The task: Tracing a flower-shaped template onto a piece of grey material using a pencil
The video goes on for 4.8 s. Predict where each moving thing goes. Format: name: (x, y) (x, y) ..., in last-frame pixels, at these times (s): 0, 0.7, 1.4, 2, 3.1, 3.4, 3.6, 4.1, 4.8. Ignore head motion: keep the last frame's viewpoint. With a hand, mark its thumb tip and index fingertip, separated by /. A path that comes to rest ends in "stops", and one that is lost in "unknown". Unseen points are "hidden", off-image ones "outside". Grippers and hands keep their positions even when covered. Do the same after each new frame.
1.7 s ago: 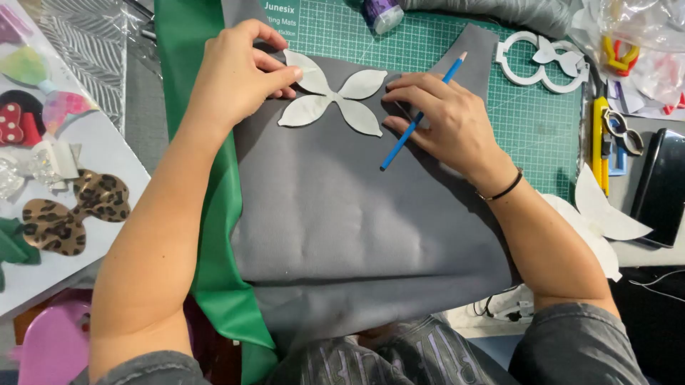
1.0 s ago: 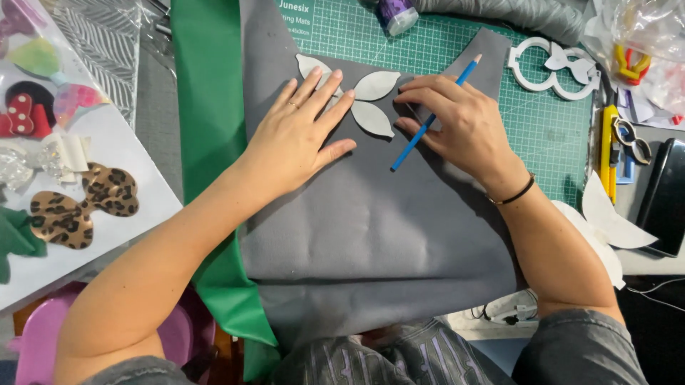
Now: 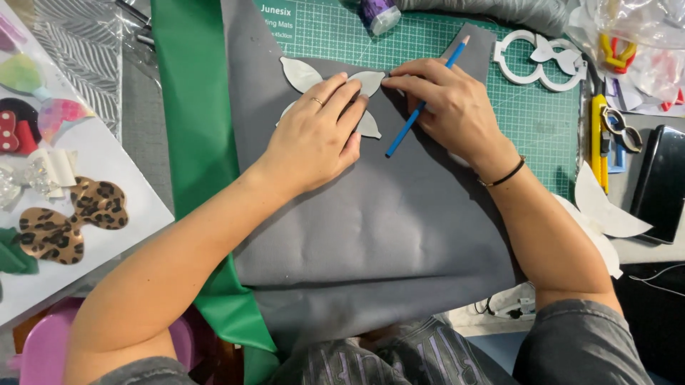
blue pencil: (427, 97) (417, 104) (422, 96) (449, 20) (445, 28) (420, 29) (395, 34) (375, 45) (465, 29)
left hand: (358, 132)/(365, 98) (355, 146)/(354, 104) (397, 151)/(370, 91) (385, 136)/(380, 83) (386, 144)/(380, 84) (387, 145)/(378, 85) (386, 144)/(378, 84) (388, 146)/(379, 92) (381, 137)/(381, 83)
right hand: (418, 91)/(388, 80) (411, 94)/(378, 83) (407, 96)/(377, 85) (403, 31)/(409, 21) (399, 35)/(419, 35) (378, 42)/(396, 38) (359, 51)/(374, 42) (339, 69)/(354, 55) (408, 39)/(427, 39)

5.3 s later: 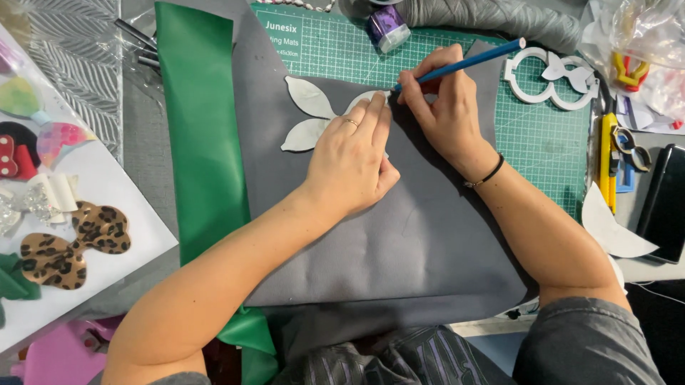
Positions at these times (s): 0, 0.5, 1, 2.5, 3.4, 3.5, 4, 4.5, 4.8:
blue pencil: (457, 66) (449, 71) (442, 116) (452, 48) (429, 72) (483, 48) (440, 109) (416, 127) (409, 138)
left hand: (384, 158)/(387, 104) (384, 158)/(387, 103) (378, 148)/(383, 105) (348, 178)/(372, 137) (344, 174)/(369, 138) (343, 172)/(371, 138) (343, 172)/(369, 135) (345, 149)/(358, 89) (347, 149)/(364, 90)
right hand: (404, 74)/(420, 73) (400, 77)/(417, 77) (417, 75)/(397, 73) (402, 71)/(425, 59) (375, 92)/(394, 85) (415, 60)/(442, 48) (415, 85)/(399, 77) (365, 148)/(387, 123) (378, 158)/(378, 126)

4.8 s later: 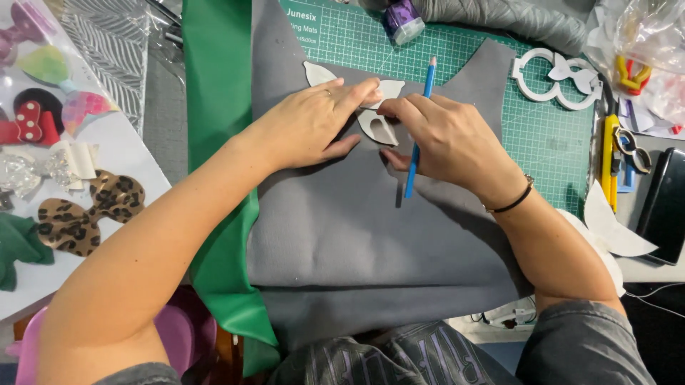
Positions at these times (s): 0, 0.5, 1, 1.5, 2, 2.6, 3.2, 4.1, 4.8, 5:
blue pencil: (421, 128) (422, 107) (480, 72) (452, 84) (438, 93) (525, 65) (423, 136) (443, 95) (467, 126) (467, 127)
left hand: (360, 138)/(380, 80) (372, 122)/(381, 73) (357, 106)/(376, 64) (354, 107)/(377, 65) (356, 108)/(379, 69) (369, 106)/(380, 71) (356, 149)/(376, 124) (357, 164)/(386, 128) (363, 164)/(393, 130) (364, 164)/(393, 132)
right hand: (390, 147)/(392, 115) (387, 101)/(377, 96) (443, 72)/(462, 65) (402, 91)/(423, 89) (387, 99)/(406, 96) (474, 55)/(492, 60) (404, 128)/(386, 127) (399, 95)/(420, 94) (419, 117)/(434, 122) (418, 120)/(435, 124)

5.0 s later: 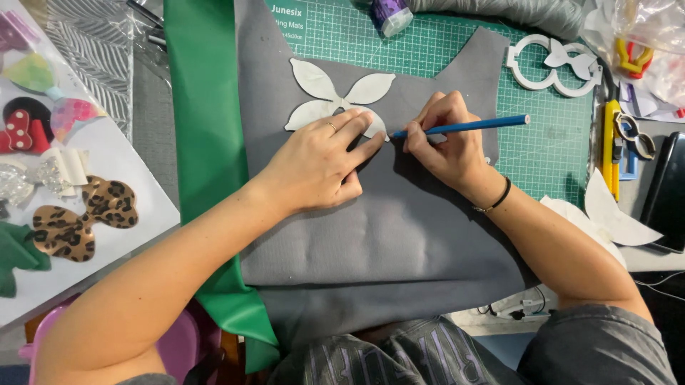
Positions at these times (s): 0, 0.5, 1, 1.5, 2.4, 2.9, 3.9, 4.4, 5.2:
blue pencil: (458, 127) (457, 127) (456, 128) (454, 127) (417, 111) (417, 148) (403, 84) (383, 76) (377, 77)
left hand: (355, 168)/(384, 134) (355, 169)/(385, 135) (354, 169)/(386, 135) (353, 173)/(383, 130) (343, 168)/(364, 103) (348, 170)/(364, 135) (367, 187)/(366, 131) (365, 187)/(364, 133) (361, 183)/(365, 136)
right hand: (408, 122)/(426, 125) (407, 124)/(425, 127) (405, 126)/(424, 129) (403, 126)/(421, 129) (367, 115)/(382, 116) (398, 127)/(372, 131) (360, 118)/(376, 101) (343, 102)/(359, 86) (334, 107)/(350, 91)

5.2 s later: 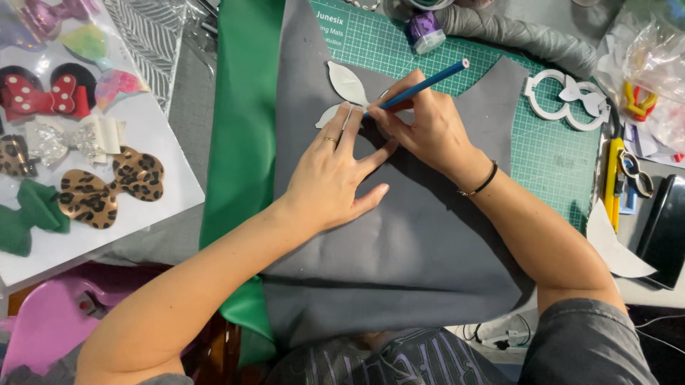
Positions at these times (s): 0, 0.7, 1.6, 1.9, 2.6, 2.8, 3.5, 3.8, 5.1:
blue pencil: (418, 89) (439, 65) (410, 92) (392, 98) (376, 106) (459, 42) (414, 58) (396, 67) (361, 68)
left hand: (388, 186)/(398, 142) (335, 125)/(356, 108) (350, 123)/(363, 121) (345, 125)/(348, 120) (341, 126)/(344, 116) (345, 122)/(357, 119) (364, 169)/(355, 115) (368, 173)/(355, 119) (366, 175)/(351, 129)
right hand: (373, 112)/(391, 98) (395, 80)/(418, 77) (368, 115)/(386, 106) (351, 122)/(364, 111) (329, 125)/(342, 115) (404, 47)/(425, 41) (368, 77)/(384, 73) (354, 83)/(369, 80) (320, 105)/(333, 95)

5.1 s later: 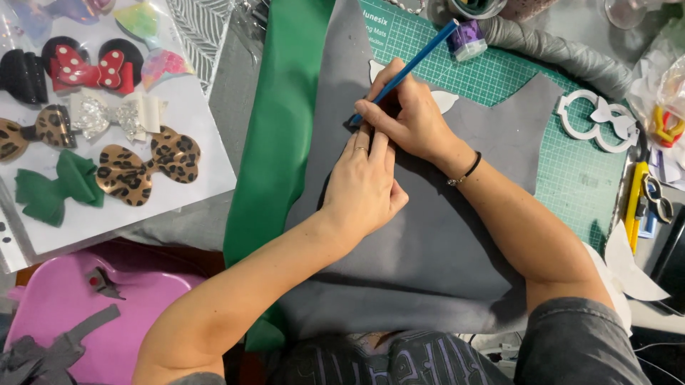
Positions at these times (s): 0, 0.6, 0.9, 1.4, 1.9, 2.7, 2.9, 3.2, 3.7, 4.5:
blue pencil: (405, 73) (432, 79) (417, 68) (463, 86) (516, 51) (466, 78) (460, 88) (439, 96) (545, 83) (447, 99)
left hand: (394, 178)/(384, 131) (406, 159)/(393, 120) (403, 165)/(404, 119) (397, 166)/(397, 126) (392, 165)/(405, 119) (396, 171)/(404, 121) (397, 173)/(402, 124) (399, 176)/(399, 130) (393, 169)/(397, 130) (399, 151)/(400, 117)
right hand: (359, 105)/(372, 96) (428, 54)/(406, 34) (378, 87)/(384, 55) (433, 109)/(416, 108) (508, 37)/(453, 68) (426, 80)/(444, 81) (419, 88)/(437, 87) (399, 95)/(419, 92) (520, 62)/(528, 47) (425, 96)/(405, 96)

